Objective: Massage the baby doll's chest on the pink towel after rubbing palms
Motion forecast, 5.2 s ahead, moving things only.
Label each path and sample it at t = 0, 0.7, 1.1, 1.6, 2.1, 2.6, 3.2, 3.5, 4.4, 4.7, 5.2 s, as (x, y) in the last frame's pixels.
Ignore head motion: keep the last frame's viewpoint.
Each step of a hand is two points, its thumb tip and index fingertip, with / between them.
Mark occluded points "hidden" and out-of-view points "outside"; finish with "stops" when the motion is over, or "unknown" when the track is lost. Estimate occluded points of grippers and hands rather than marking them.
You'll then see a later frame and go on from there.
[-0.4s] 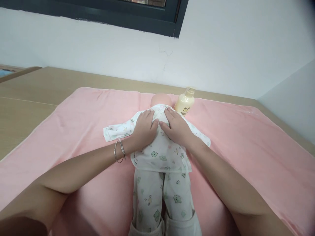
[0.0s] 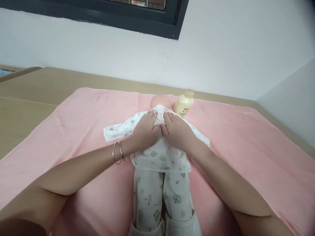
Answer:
left hand: (157, 123)/(157, 115) (156, 121)/(157, 121) (158, 127)/(158, 117) (158, 119)/(158, 112) (157, 120)/(157, 111) (160, 127)/(159, 119) (157, 121)/(154, 115) (159, 122)/(158, 118) (156, 117)/(157, 113) stops

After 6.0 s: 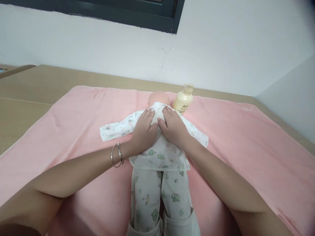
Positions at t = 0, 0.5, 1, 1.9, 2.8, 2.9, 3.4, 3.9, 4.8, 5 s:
left hand: (155, 122)/(155, 111) (155, 117)/(152, 110) (155, 115)/(155, 115) (158, 120)/(154, 114) unknown
right hand: (159, 118)/(161, 110) (161, 117)/(162, 112) (160, 120)/(161, 112) (162, 113)/(162, 111) (162, 118)/(163, 114) (162, 118)/(163, 110) (163, 116)/(160, 106) (158, 120)/(153, 112) (188, 94)/(188, 77) (188, 91)/(196, 67)

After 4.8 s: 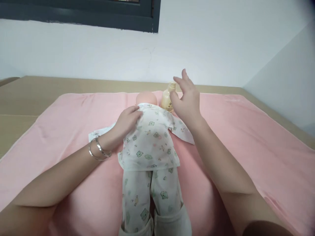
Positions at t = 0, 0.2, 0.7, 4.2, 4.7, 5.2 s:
right hand: (171, 93)/(169, 76) (172, 90)/(176, 65) (168, 96)/(164, 81) (116, 147)/(115, 109) (144, 122)/(147, 110) (143, 126)/(144, 113)

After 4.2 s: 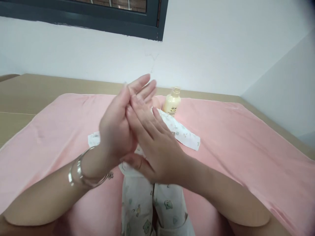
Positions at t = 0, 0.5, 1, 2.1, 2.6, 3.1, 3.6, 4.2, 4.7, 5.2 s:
left hand: (124, 94)/(143, 86) (141, 119)/(145, 113) (139, 120)/(145, 113) (140, 120)/(146, 113) (140, 120)/(146, 113) (139, 119)/(138, 110) (143, 120)/(142, 114) (146, 120)/(145, 121) (146, 120)/(145, 121) (148, 124)/(145, 122)
right hand: (123, 150)/(123, 111) (147, 126)/(150, 114) (146, 129)/(147, 117) (151, 120)/(152, 110) (152, 121)/(155, 112) (149, 129)/(141, 117) (152, 121)/(155, 116) (153, 120)/(156, 119) (152, 120)/(153, 115) (152, 120)/(153, 120)

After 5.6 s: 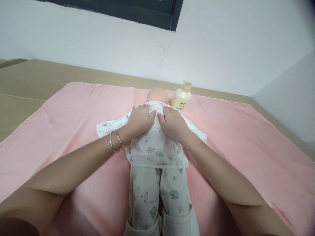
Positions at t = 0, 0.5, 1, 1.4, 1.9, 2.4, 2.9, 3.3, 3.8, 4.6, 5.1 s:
left hand: (154, 111)/(152, 114) (154, 111)/(152, 112) (154, 110)/(152, 112) (157, 117)/(155, 114) (158, 117)/(153, 116) (153, 112)/(150, 116) (154, 110)/(152, 114) (154, 111)/(152, 113) (156, 117)/(153, 117) (153, 115)/(153, 119) (153, 119)/(154, 122)
right hand: (159, 113)/(160, 112) (161, 111)/(161, 105) (160, 111)/(162, 105) (161, 112)/(161, 107) (161, 111)/(162, 110) (159, 116)/(161, 113) (159, 117)/(160, 115) (160, 111)/(161, 109) (161, 111)/(161, 111) (160, 116)/(163, 120) (160, 116)/(164, 115)

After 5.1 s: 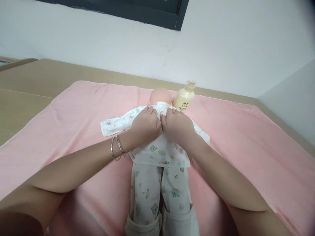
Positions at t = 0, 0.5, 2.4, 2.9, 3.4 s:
left hand: (156, 118)/(156, 120) (152, 111)/(155, 106) unknown
right hand: (163, 115)/(167, 114) (161, 109)/(163, 98) unknown

